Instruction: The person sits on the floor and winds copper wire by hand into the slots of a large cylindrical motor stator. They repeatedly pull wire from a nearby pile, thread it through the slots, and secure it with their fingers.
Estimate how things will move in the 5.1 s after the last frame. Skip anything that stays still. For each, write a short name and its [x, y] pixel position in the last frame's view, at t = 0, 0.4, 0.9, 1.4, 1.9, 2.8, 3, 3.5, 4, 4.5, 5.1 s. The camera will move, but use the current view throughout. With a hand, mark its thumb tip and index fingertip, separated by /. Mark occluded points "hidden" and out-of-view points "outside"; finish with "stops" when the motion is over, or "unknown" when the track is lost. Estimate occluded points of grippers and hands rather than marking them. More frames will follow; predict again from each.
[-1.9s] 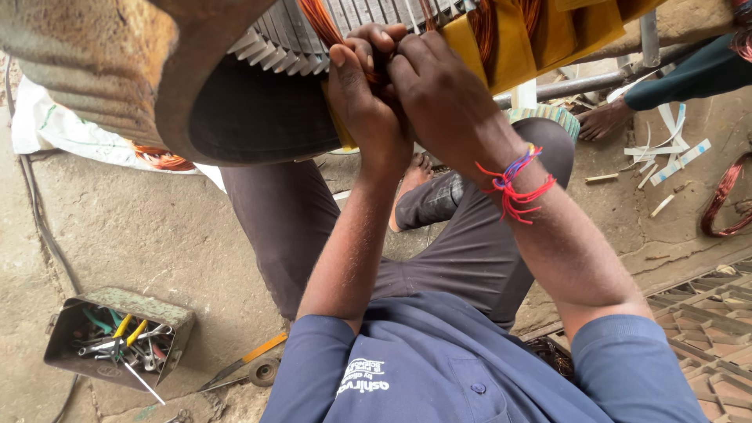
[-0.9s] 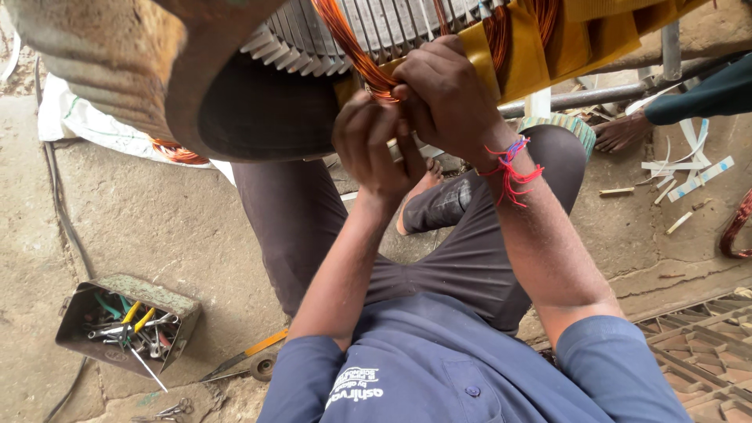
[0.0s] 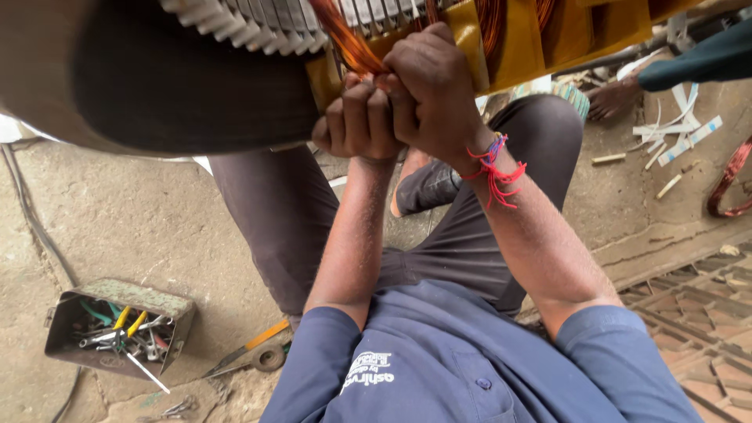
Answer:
copper wire coil bundle: [358, 54] [359, 48] [356, 46] [340, 33] [337, 31] [330, 28] [329, 32] [338, 38] [343, 54] [341, 55] [336, 58]
left hand: [357, 78]/[380, 87] [374, 79]/[380, 90] [362, 94]/[350, 51] [338, 62]/[374, 82] [369, 51]/[391, 73] [334, 41]/[366, 61] [334, 47]/[370, 67] [357, 47]/[378, 54] [384, 65]/[392, 69] [387, 77]/[388, 64] [381, 83]/[382, 70]
right hand: [383, 81]/[401, 80] [381, 73]/[390, 74] [384, 68]/[395, 78] outside [464, 7]/[440, 34] [452, 20]/[454, 19] [448, 50]/[456, 20] [440, 65]/[439, 29] [417, 68]/[425, 32] [426, 71]/[431, 25] [423, 80]/[424, 42]

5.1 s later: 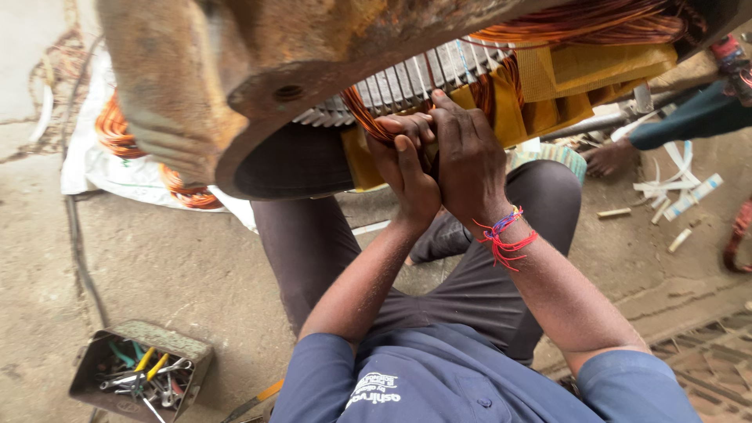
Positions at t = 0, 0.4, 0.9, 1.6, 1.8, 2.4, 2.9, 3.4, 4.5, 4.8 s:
copper wire coil bundle: [367, 121] [366, 116] [363, 117] [357, 119] [357, 94] [385, 137] [355, 133] [370, 147] [363, 125] [364, 119]
left hand: [403, 141]/[404, 130] [401, 134]/[409, 134] [401, 140]/[404, 134] [393, 144]/[401, 141] [400, 139]/[415, 134] [418, 163]/[422, 159] [384, 153]/[375, 141] [415, 180]/[401, 169] [401, 146]/[400, 143] [398, 145]/[405, 149]
right hand: [437, 138]/[438, 109] [436, 139]/[439, 96] [435, 145]/[437, 107] [435, 150]/[437, 112] [443, 145]/[440, 114] [440, 169]/[443, 132] [384, 169]/[378, 162] [405, 162]/[401, 149] [395, 146]/[398, 139] [394, 146]/[398, 139]

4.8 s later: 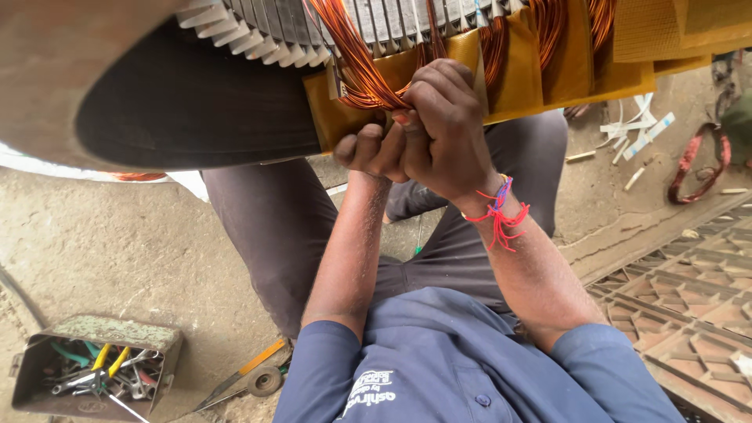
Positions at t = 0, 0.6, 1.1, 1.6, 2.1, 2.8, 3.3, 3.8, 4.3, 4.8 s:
copper wire coil bundle: [367, 78] [363, 70] [365, 74] [363, 79] [362, 85] [359, 61] [366, 58] [374, 55] [365, 50] [372, 55]
left hand: [405, 111]/[410, 115] [418, 137]/[397, 110] [406, 142]/[402, 127] [400, 155]/[390, 115] [409, 134]/[394, 118] [408, 133]/[399, 115] [418, 136]/[411, 136] [426, 136]/[414, 131] [422, 131]/[414, 125] [419, 127]/[411, 126]
right hand: [405, 114]/[410, 105] [371, 116]/[402, 104] [365, 96]/[401, 97] [374, 110]/[390, 103] [361, 97]/[394, 93] [366, 91]/[401, 90] [373, 87]/[406, 87] [373, 86]/[413, 88] [373, 87]/[412, 86] [360, 84]/[412, 86]

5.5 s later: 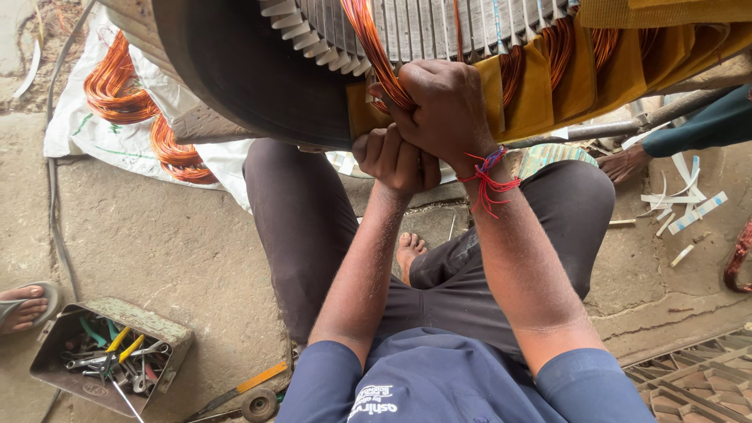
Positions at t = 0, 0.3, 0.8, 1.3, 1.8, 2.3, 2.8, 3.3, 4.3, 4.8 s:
right hand: [371, 92]/[416, 102] [371, 91]/[415, 102] [370, 91]/[413, 99] [367, 92]/[414, 98] [368, 92]/[413, 99] [370, 91]/[415, 98] [375, 91]/[402, 92] [371, 89]/[416, 97] [375, 90]/[404, 93] [373, 90]/[409, 96]

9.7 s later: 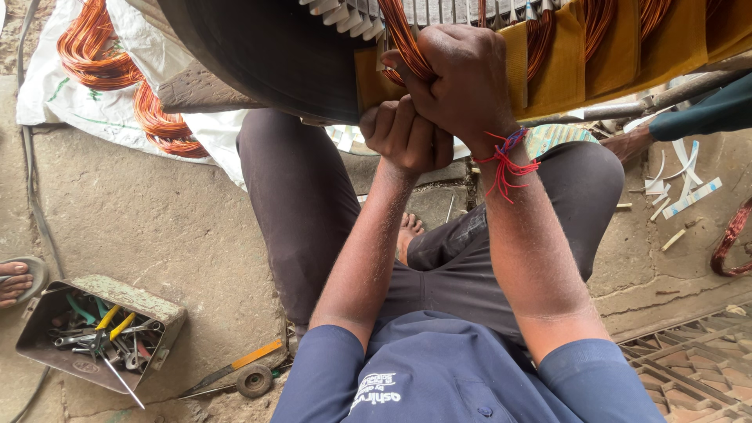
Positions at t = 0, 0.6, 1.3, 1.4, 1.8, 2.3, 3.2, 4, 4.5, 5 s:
copper wire coil bundle: [404, 41] [404, 42] [406, 43] [405, 43] [407, 44] [404, 44] [399, 41] [403, 44] [424, 40] [421, 37]
right hand: [385, 61]/[432, 69] [388, 62]/[432, 68] [388, 61]/[431, 69] [387, 61]/[432, 68] [388, 61]/[438, 72] [385, 66]/[435, 70] [381, 66]/[430, 71] [384, 65]/[433, 68] [395, 49]/[441, 59] [392, 51]/[431, 55]

